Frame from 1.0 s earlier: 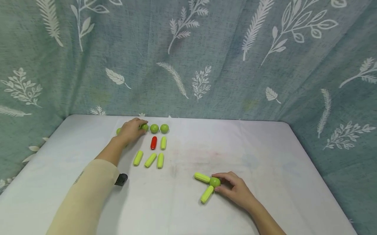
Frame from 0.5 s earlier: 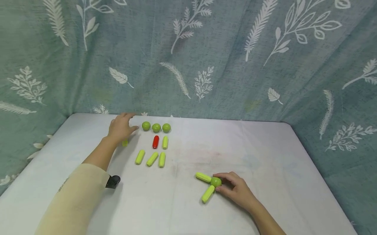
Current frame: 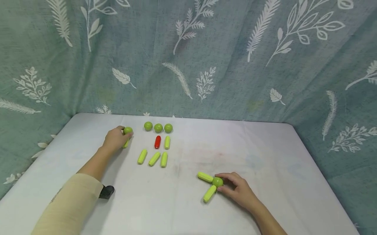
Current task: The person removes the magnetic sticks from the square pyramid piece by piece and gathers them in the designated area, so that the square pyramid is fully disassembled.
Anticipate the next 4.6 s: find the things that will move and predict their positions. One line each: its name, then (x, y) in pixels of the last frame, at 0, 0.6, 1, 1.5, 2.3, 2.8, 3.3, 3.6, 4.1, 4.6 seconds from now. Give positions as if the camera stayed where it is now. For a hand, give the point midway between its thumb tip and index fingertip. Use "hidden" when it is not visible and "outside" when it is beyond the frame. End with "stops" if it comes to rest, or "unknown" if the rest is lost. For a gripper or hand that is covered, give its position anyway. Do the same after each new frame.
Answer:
green magnetic ball: (128, 131) (130, 133) (127, 131) (127, 131) (127, 131) (127, 131) (128, 130) (133, 129) (136, 126) (137, 127)
lime green magnetic stick: (126, 144) (126, 144) (124, 146) (137, 141) (148, 141) stops
left hand: (122, 131) (122, 133) (120, 132) (136, 132) (145, 132) (141, 139) (125, 127) (128, 128) (130, 124) (124, 128)

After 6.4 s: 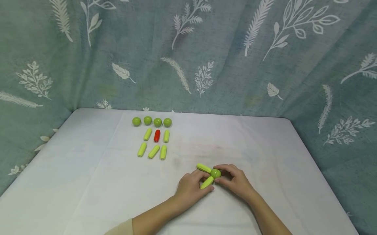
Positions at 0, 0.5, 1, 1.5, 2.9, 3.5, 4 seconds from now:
lime green magnetic stick: (207, 183) (205, 182) (175, 186) (143, 172) (134, 134) (137, 134) (139, 132)
left hand: (205, 182) (202, 181) (175, 184) (140, 172) (130, 132) (129, 136) (132, 134)

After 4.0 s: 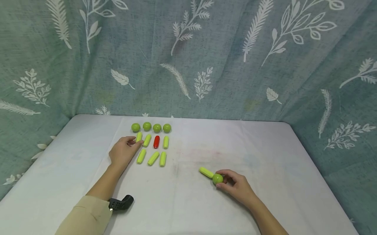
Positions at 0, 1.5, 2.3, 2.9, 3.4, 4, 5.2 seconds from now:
lime green magnetic stick: (207, 172) (204, 176) (200, 184) (199, 187) (181, 193) (142, 190) (131, 156)
green magnetic ball: (217, 179) (216, 181) (212, 186) (211, 187) (211, 180) (197, 162) (177, 130)
left hand: (131, 140) (139, 165) (196, 185) (199, 189) (180, 190) (136, 191) (126, 157)
right hand: (209, 179) (208, 180) (204, 185) (204, 187) (202, 180) (188, 161) (170, 129)

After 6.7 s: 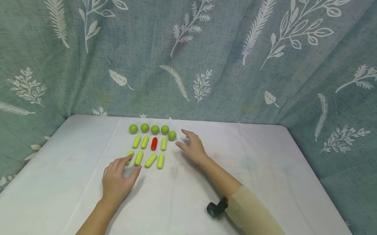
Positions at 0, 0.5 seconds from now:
right hand: (172, 136) (166, 130)

